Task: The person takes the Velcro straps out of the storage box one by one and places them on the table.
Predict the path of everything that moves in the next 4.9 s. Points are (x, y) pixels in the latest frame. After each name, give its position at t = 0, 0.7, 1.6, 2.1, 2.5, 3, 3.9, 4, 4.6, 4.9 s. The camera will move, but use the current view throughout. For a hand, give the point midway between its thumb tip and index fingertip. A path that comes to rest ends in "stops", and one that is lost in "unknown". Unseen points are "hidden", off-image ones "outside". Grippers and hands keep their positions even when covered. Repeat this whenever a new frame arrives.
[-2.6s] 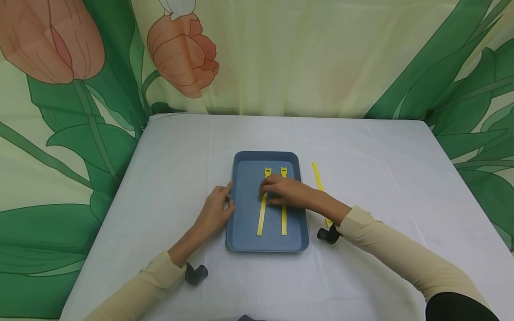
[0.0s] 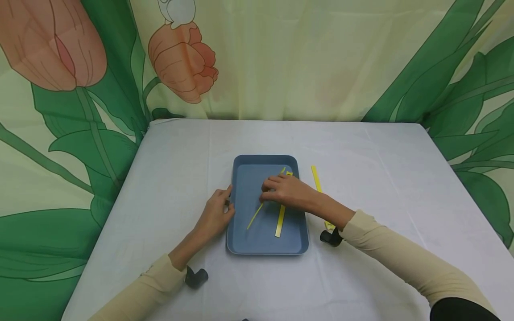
yellow Velcro strap: (266, 199) (269, 195) (284, 189) (288, 189) (291, 188) (294, 186) (300, 185) (301, 184) (307, 187) (310, 187)
right hand: (268, 199) (271, 196) (286, 192) (290, 192) (293, 190) (295, 188) (300, 186) (301, 184) (305, 185) (309, 184)

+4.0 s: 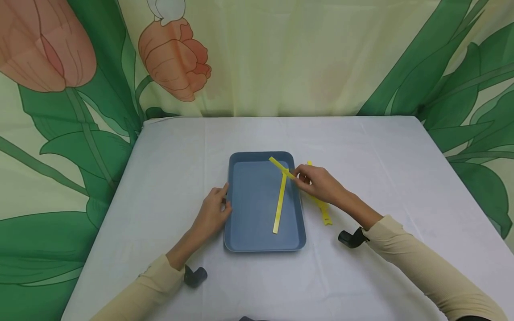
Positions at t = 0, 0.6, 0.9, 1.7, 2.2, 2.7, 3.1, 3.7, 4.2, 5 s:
yellow Velcro strap: (297, 181) (302, 184) (306, 183) (325, 183) (330, 186) (332, 188) (334, 190) (331, 190) stops
right hand: (297, 181) (301, 181) (305, 181) (326, 177) (332, 181) (336, 184) (335, 185) (334, 185) (334, 176) (302, 173)

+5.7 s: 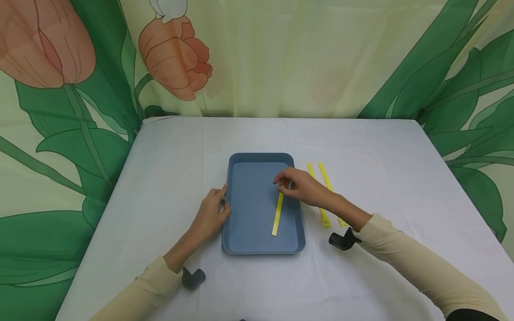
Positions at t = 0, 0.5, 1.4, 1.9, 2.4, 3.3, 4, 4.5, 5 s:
yellow Velcro strap: (280, 202) (280, 202) (280, 202) (279, 202) (271, 198) (270, 198) (273, 198) (273, 197) (273, 189)
right hand: (280, 188) (278, 195) (281, 204) (281, 205) (272, 203) (271, 202) (272, 202) (272, 200) (276, 192)

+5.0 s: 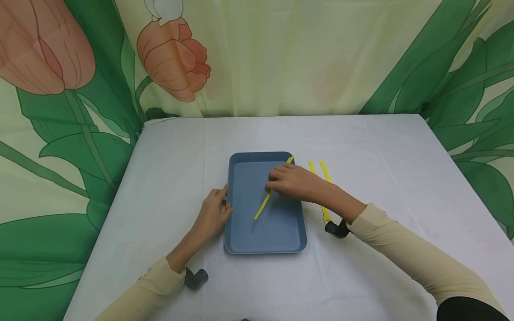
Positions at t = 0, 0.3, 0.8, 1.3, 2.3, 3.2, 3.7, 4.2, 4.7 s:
yellow Velcro strap: (273, 188) (278, 188) (290, 185) (303, 184) (317, 186) (323, 186) (335, 184) (347, 187) (347, 189)
right hand: (276, 192) (282, 190) (293, 189) (304, 188) (316, 189) (323, 186) (335, 179) (348, 181) (350, 184)

